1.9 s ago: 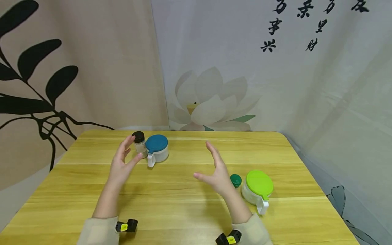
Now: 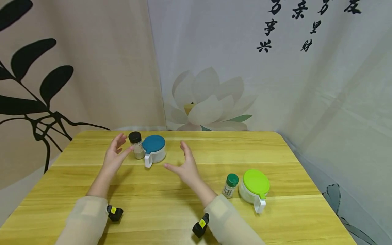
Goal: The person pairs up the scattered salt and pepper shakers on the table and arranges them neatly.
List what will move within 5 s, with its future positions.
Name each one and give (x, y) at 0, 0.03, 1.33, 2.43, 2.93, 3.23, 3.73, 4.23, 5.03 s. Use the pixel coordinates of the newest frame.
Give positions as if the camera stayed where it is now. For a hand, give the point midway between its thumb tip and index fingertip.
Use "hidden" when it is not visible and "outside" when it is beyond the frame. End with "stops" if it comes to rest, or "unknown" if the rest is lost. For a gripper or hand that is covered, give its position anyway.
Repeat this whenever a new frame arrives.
left hand: (124, 140) (124, 140) (130, 137) stops
right hand: (170, 151) (169, 151) (156, 145) (153, 144) (152, 143) (151, 143) (151, 144) (151, 146) (154, 146)

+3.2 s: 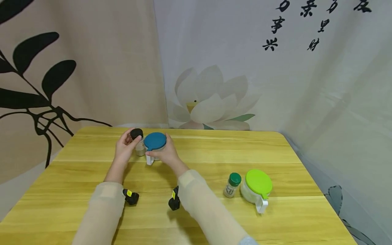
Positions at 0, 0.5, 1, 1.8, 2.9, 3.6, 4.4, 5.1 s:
black-capped shaker: (138, 142) (138, 142) (137, 143) (137, 143) (139, 146) (141, 147) (148, 148) (151, 154)
blue-lidded seasoning jar: (156, 146) (156, 146) (157, 147) (159, 149) (165, 148) (171, 148) (173, 154) (175, 160)
left hand: (134, 132) (134, 132) (133, 133) (133, 133) (134, 136) (137, 137) (144, 139) (147, 145)
right hand: (153, 141) (153, 142) (153, 143) (156, 144) (161, 144) (167, 143) (171, 149) (172, 156)

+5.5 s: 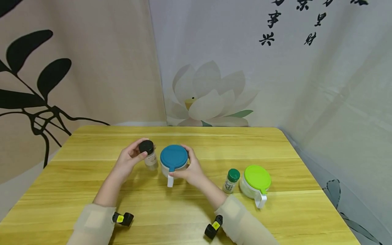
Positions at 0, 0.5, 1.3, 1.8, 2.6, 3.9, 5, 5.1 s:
black-capped shaker: (149, 155) (151, 159) (152, 167) (153, 171) (157, 175) (160, 180) stops
blue-lidded seasoning jar: (174, 162) (178, 166) (182, 171) (184, 174) (188, 179) (189, 184) stops
left hand: (145, 146) (148, 152) (148, 159) (149, 162) (153, 167) (157, 172) stops
right hand: (172, 158) (176, 162) (180, 167) (182, 170) (186, 175) (187, 181) (188, 181) unknown

